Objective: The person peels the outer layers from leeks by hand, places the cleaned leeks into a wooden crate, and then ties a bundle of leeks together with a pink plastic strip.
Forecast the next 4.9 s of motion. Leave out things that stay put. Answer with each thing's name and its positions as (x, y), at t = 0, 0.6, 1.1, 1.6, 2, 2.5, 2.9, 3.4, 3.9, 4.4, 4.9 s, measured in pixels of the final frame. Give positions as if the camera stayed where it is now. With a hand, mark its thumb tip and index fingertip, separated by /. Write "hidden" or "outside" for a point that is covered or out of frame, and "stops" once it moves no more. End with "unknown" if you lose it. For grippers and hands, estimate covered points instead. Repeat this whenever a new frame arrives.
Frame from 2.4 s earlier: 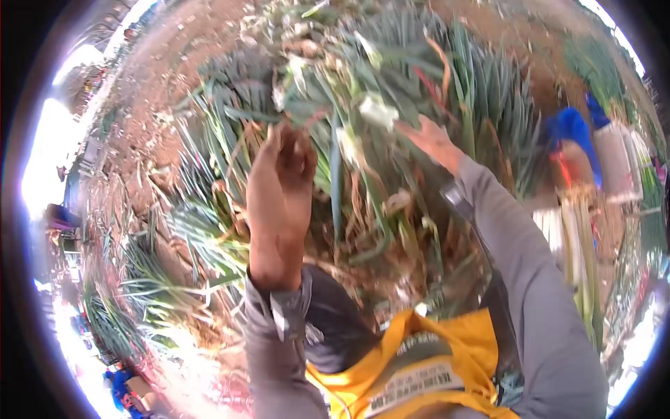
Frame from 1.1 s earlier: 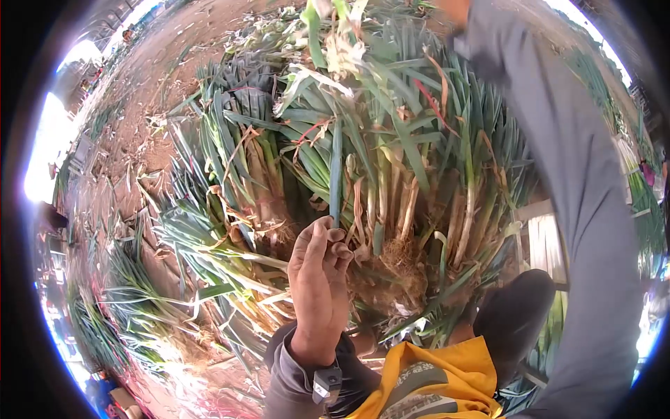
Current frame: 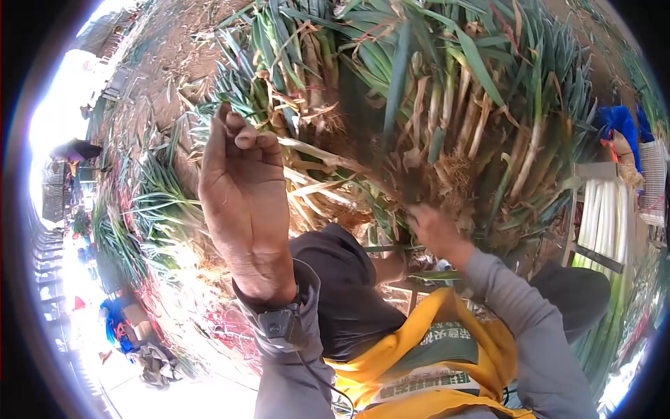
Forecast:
bundle of unpeeled leeks: (306, 68) (306, 68) (304, 66) (372, 45) (369, 83) (369, 74) (378, 70) (380, 71) (381, 73) stops
pink plastic strip: (314, 111) (314, 111) (310, 104) (407, 72) (397, 144) (421, 96) (443, 112) (431, 115) (432, 116) (449, 117) (490, 102)
left hand: (209, 128)/(224, 108) (200, 139)/(216, 118) (228, 107)/(241, 94) (244, 104)/(255, 93) (276, 93)/(293, 84) (381, 87)/(390, 94) (437, 115)/(428, 107) (435, 129)/(433, 105) (434, 130)/(434, 108) (438, 125)/(445, 110) (440, 123)/(443, 114)
right hand: (410, 224)/(411, 213) (305, 103)/(302, 95) (317, 101)/(326, 96) (426, 67)/(439, 63) (426, 168)/(416, 154) (440, 86)/(436, 77) (480, 114)/(481, 113) (455, 100)/(455, 98) (455, 96)/(455, 98) (490, 98)/(487, 100) (566, 72)/(554, 71)

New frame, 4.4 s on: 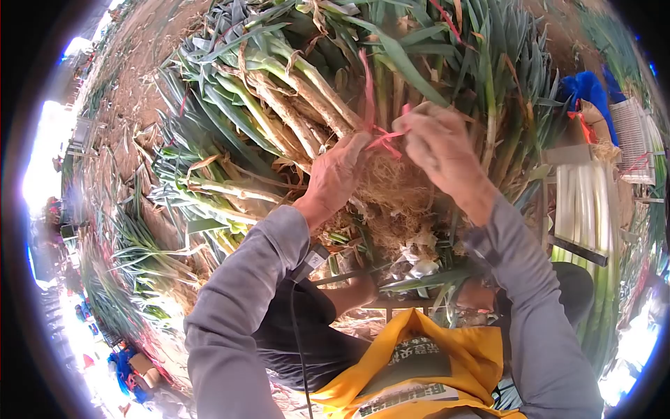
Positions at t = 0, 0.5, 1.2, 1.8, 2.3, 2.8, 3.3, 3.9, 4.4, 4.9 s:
bundle of unpeeled leeks: (298, 110) (299, 111) (292, 108) (282, 127) (236, 179) stops
pink plastic strip: (382, 138) (432, 120) (412, 188) (376, 208) (200, 266) (548, 97) (366, 126) (458, 177) (355, 245) (149, 264)
left hand: (365, 156)/(370, 137) (367, 152)/(371, 140) (369, 186)/(380, 160) (321, 210)/(329, 203) (116, 309)/(134, 267) unknown
right hand: (412, 120)/(409, 124) (510, 70)/(495, 68) (420, 198)/(412, 222) (431, 199)/(427, 179) (406, 239)/(409, 223) (662, 156)/(652, 139) (625, 145)/(625, 129) (510, 179)/(490, 172) (481, 289)/(453, 216) (302, 152)/(308, 136)

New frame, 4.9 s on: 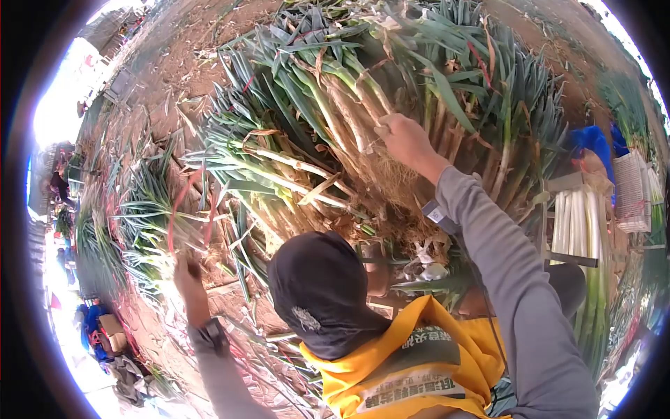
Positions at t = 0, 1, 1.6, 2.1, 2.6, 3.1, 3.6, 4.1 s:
single long leek: (372, 105) (473, 115) (506, 124) (454, 95) (454, 106) (417, 119) (360, 129) (433, 128)
leek outer layers: hidden hidden hidden hidden hidden (450, 174) (412, 262) hidden
left hand: (183, 257)/(187, 257) (320, 114)/(340, 124) (499, 71)/(499, 68) (451, 60)/(448, 51) (440, 73)/(443, 68) (381, 29)/(395, 31) (326, 47)/(331, 49) (405, 49)/(405, 48)
right hand: (378, 128)/(381, 121) (548, 223)/(557, 175) (525, 268)/(527, 246) (460, 112)/(467, 133) (475, 91)/(470, 71) (460, 196)/(466, 174) (440, 279)/(441, 270) (446, 154)/(446, 138)

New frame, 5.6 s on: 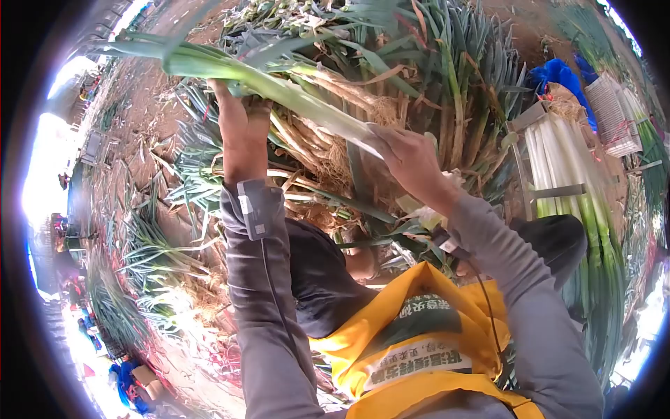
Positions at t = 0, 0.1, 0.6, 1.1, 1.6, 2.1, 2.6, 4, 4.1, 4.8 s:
single long leek: (293, 100) (297, 101) (310, 102) (334, 110) (285, 127) (277, 138) (301, 151) (267, 131) (282, 135) (260, 130)
leek outer layers: hidden hidden (351, 99) (400, 74) (407, 226) (394, 223) (444, 254) (375, 191) (394, 196) (393, 192)
left hand: (212, 75)/(243, 64) (230, 74)/(247, 69) (285, 61)/(290, 67) (316, 83)/(315, 85) (232, 74)/(248, 74) (201, 96)/(213, 92) (231, 95)/(240, 97) (196, 99)/(207, 102) (200, 97)/(209, 100) (195, 102)/(205, 102)
right hand: (369, 146)/(369, 135) (372, 142)/(372, 135) (382, 116)/(379, 124) (458, 86)/(446, 96) (426, 221)/(421, 207) (388, 217)/(382, 208) (438, 276)/(438, 260) (376, 207)/(374, 196) (399, 207)/(397, 199) (401, 215)/(408, 207)

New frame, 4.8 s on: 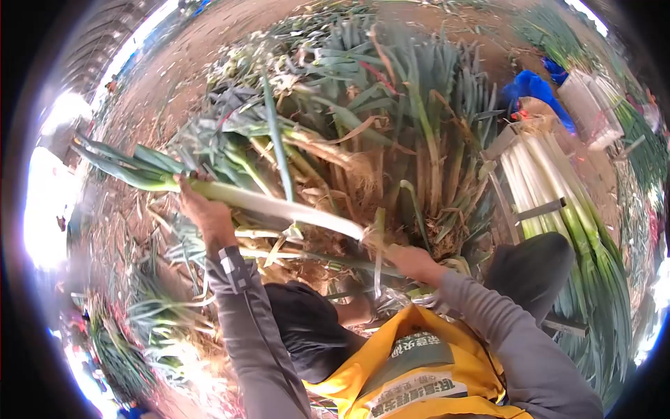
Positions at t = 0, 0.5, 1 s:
single long leek: (246, 199) (359, 139) (629, 108)
leek outer layers: (377, 241) (418, 258) (472, 280)
left hand: (185, 176)/(194, 175) (295, 148)/(312, 141) (411, 139)/(415, 142)
right hand: (386, 262)/(393, 253) (339, 163)/(345, 136) (629, 102)/(616, 103)

